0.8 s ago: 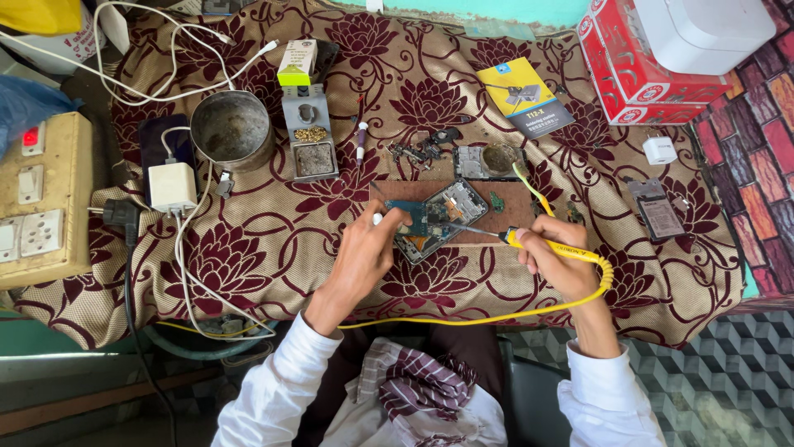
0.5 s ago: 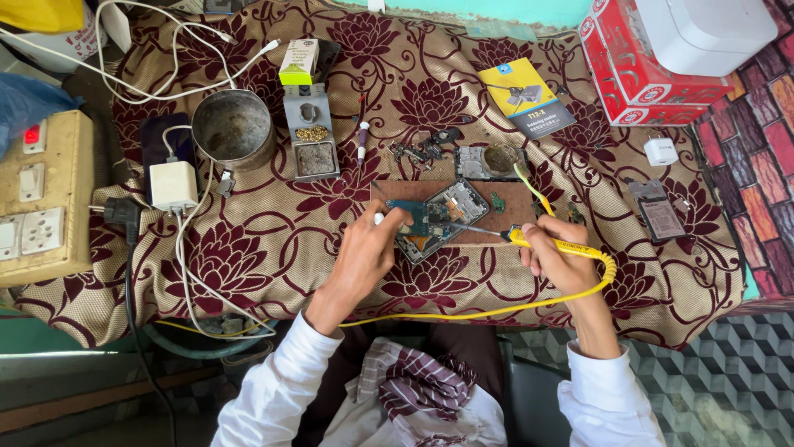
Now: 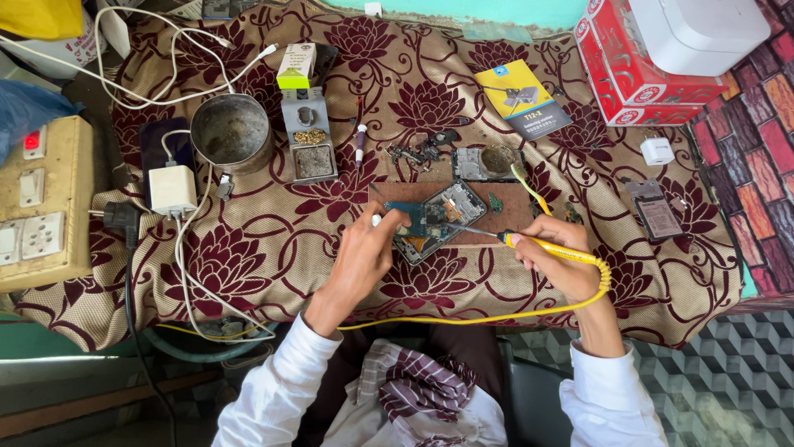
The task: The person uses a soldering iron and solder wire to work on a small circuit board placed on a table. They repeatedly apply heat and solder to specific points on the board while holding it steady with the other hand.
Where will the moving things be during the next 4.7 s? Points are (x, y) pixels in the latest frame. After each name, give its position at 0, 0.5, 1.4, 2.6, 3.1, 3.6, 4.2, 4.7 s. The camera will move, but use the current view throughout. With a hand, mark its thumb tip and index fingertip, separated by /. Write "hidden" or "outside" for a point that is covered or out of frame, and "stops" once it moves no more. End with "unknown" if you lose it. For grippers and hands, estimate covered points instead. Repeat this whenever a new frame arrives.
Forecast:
right hand: (516, 242)/(520, 247) (527, 228)/(530, 248) (524, 232)/(525, 250) (524, 230)/(528, 250) (519, 234)/(521, 247) (524, 226)/(525, 246) (520, 229)/(523, 248) (527, 223)/(521, 241)

